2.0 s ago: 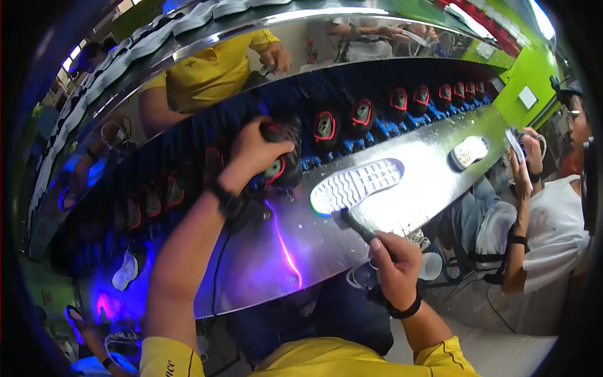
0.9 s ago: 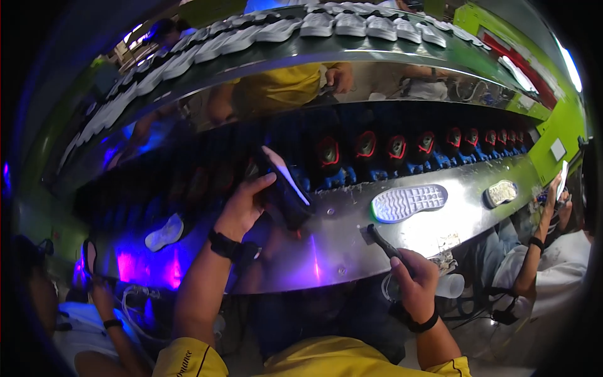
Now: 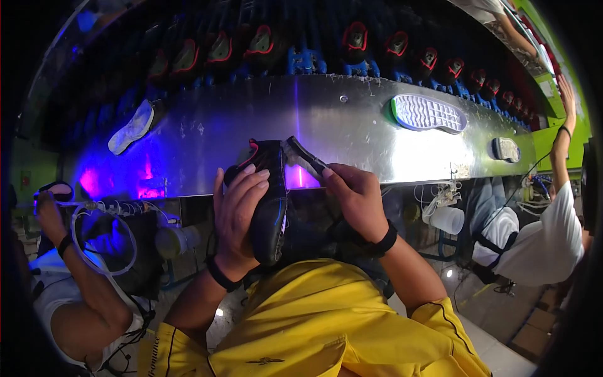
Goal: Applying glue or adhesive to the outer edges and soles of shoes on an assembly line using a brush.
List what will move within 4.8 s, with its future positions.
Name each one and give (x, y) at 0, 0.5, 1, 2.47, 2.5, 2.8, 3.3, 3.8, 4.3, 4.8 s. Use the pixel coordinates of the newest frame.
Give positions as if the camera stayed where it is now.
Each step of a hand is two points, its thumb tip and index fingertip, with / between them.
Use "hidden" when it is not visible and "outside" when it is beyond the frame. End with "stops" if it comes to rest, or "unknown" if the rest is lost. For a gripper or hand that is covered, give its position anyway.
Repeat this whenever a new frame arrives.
black-handled glue brush: (309, 158) (308, 181) (320, 213) (324, 130) (320, 128) (314, 134) (324, 148) (344, 142) (344, 159) (350, 191)
black shoe with red trim: (268, 200) (265, 202) (272, 199) (271, 121) (270, 117) (263, 100) (249, 106) (285, 164) (287, 168) (274, 150)
left hand: (280, 209)/(262, 184) (275, 208)/(258, 186) (285, 204)/(270, 171) (275, 144)/(268, 100) (274, 143)/(267, 100) (269, 141)/(259, 95) (256, 143)/(236, 87) (288, 197)/(263, 123) (286, 187)/(264, 124) (268, 141)/(261, 104)
right hand: (326, 171)/(324, 175) (328, 196)/(324, 196) (338, 232)/(333, 224) (345, 148)/(340, 134) (341, 146)/(336, 132) (327, 149)/(323, 138) (337, 165)/(337, 157) (365, 162)/(365, 151) (368, 177)/(367, 165) (380, 204)/(376, 189)

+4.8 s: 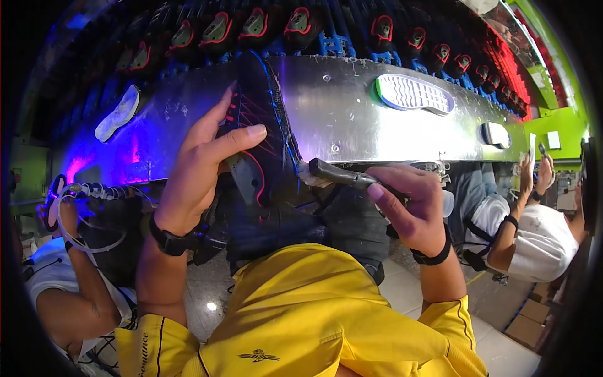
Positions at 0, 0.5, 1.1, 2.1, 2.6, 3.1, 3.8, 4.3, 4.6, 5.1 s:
black-handled glue brush: (341, 176) (363, 130) (361, 110) (363, 124) (432, 131) (425, 136) (396, 122) (321, 119) (292, 122) (278, 150)
black shoe with red trim: (266, 137) (285, 136) (284, 137) (313, 155) (373, 33) (335, 20) (384, 23) stops
black shoe with red trim: (253, 25) (253, 25) (253, 25) (253, 25) (253, 25) (256, 32) (260, 45) (239, 139) (243, 166) (240, 171)
left hand: (259, 126)/(252, 86) (253, 112)/(268, 116) (255, 141)/(289, 159) (261, 136)/(300, 144) (374, 32)/(365, 8) (346, 9)/(342, 1) (242, 30)/(250, 27) (251, 148)/(224, 99) (253, 174)/(233, 144) (248, 175)/(227, 152)
right hand: (370, 191)/(367, 175) (405, 150)/(406, 129) (394, 126)/(394, 101) (382, 139)/(380, 135) (439, 148)/(429, 147) (431, 151)/(423, 146) (409, 139)/(396, 140) (335, 138)/(334, 140) (306, 135)/(305, 138) (294, 163)/(291, 164)

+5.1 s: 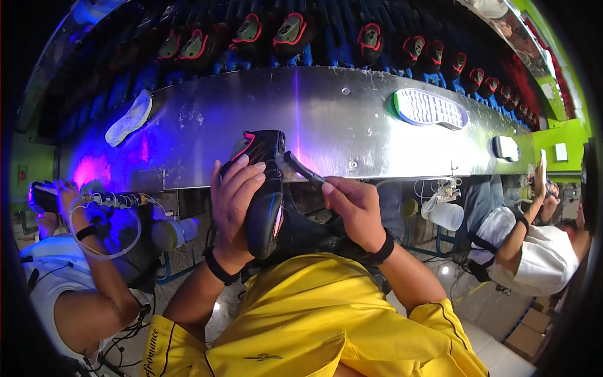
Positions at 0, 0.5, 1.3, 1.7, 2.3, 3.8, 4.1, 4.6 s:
black-handled glue brush: (306, 172) (309, 195) (364, 192) (350, 143) (313, 137) (362, 196) (372, 185) (399, 151)
black shoe with red trim: (265, 193) (265, 192) (307, 165) (292, 129) (262, 95) (288, 154) (289, 154) (312, 155)
left hand: (276, 200)/(258, 177) (275, 200)/(261, 175) (298, 169)/(298, 125) (283, 150)/(286, 98) (266, 135)/(254, 74) (283, 154)/(273, 100) (278, 133)/(277, 103) (286, 143)/(298, 144)
right hand: (324, 187)/(318, 187) (329, 209)/(325, 209) (382, 215)/(381, 198) (372, 161)/(367, 142) (329, 152)/(328, 142) (386, 210)/(384, 195) (403, 201)/(400, 186) (434, 169)/(435, 146)

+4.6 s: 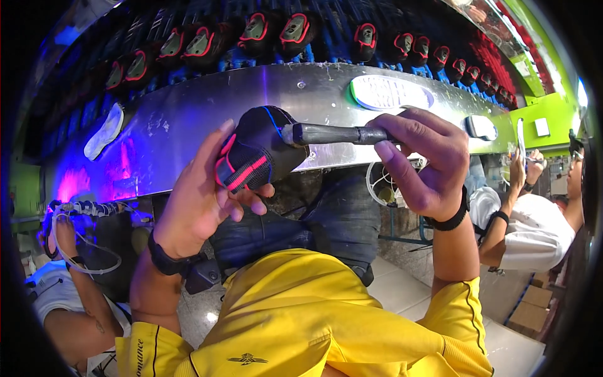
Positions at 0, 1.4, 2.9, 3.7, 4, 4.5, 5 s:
black-handled glue brush: (339, 135) (396, 131) (340, 139) (254, 152) (253, 185) (261, 201) (297, 188)
black shoe with red trim: (262, 149) (330, 90) (358, 17) stops
black shoe with red trim: (253, 29) (253, 29) (207, 75) (212, 190) (214, 189) (217, 187) (250, 165)
left hand: (231, 140)/(250, 140) (310, 75)/(321, 58) (205, 80)/(200, 48) (222, 197)/(200, 175) unknown
right hand: (379, 149)/(377, 125) (401, 150)/(397, 144) (351, 160)/(352, 153) (269, 168)/(268, 168) (269, 196)/(265, 194) (278, 216)/(276, 211) (312, 212)/(309, 197)

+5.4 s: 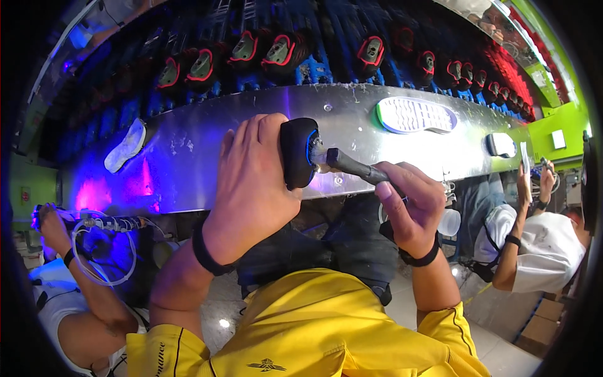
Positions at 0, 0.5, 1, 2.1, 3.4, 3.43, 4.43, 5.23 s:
black-handled glue brush: (354, 167) (314, 145) (315, 159) (334, 205) (370, 158) (371, 156) (369, 166) (429, 161)
black shoe with red trim: (299, 153) (266, 110) (245, 117) (268, 189) (293, 167) (294, 167) (291, 177) (381, 52)
left hand: (285, 176)/(284, 120) (271, 153)/(263, 102) (253, 154)/(235, 97) (262, 194)/(248, 133) (254, 148)/(273, 155) (257, 152)/(275, 159) (271, 179)/(309, 208) (386, 48)/(374, 25)
right hand: (379, 188)/(376, 169) (327, 161)/(325, 148) (329, 176)/(328, 168) (357, 222)/(355, 205) (409, 171)/(409, 151) (409, 168)/(410, 148) (392, 176)/(388, 160) (437, 175)/(430, 173)

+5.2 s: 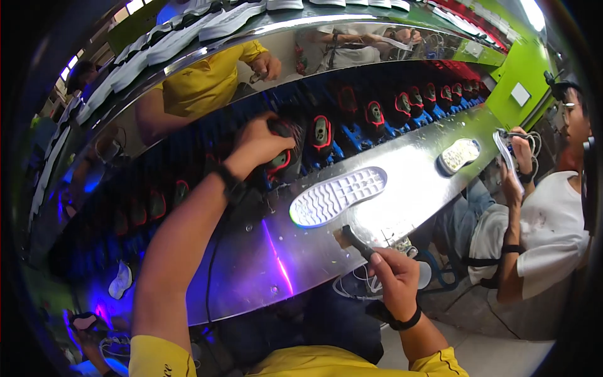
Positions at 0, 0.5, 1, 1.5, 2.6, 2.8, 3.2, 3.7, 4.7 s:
black-handled glue brush: (360, 246) (357, 243) (333, 258) (254, 283) (233, 321) (239, 331) (247, 343) (247, 324) (231, 289)
black shoe with red trim: hidden hidden (195, 211) (190, 303) (209, 334) (209, 333) (210, 328) (218, 309) (184, 263)
left hand: (288, 139)/(273, 117) (243, 143)/(240, 129) (183, 181)/(187, 173) (209, 315)/(175, 287) (219, 336)/(191, 325) (222, 336)/(190, 324) (222, 330)/(191, 313) (216, 317)/(189, 293) (198, 296)/(170, 255)
right hand: (371, 257)/(366, 256) (367, 254)/(362, 251) (344, 274)/(341, 267) (267, 296)/(271, 292) (250, 331)/(253, 330) (252, 342)/(254, 340) (259, 354)/(256, 345) (266, 338)/(261, 323) (245, 299)/(245, 288)

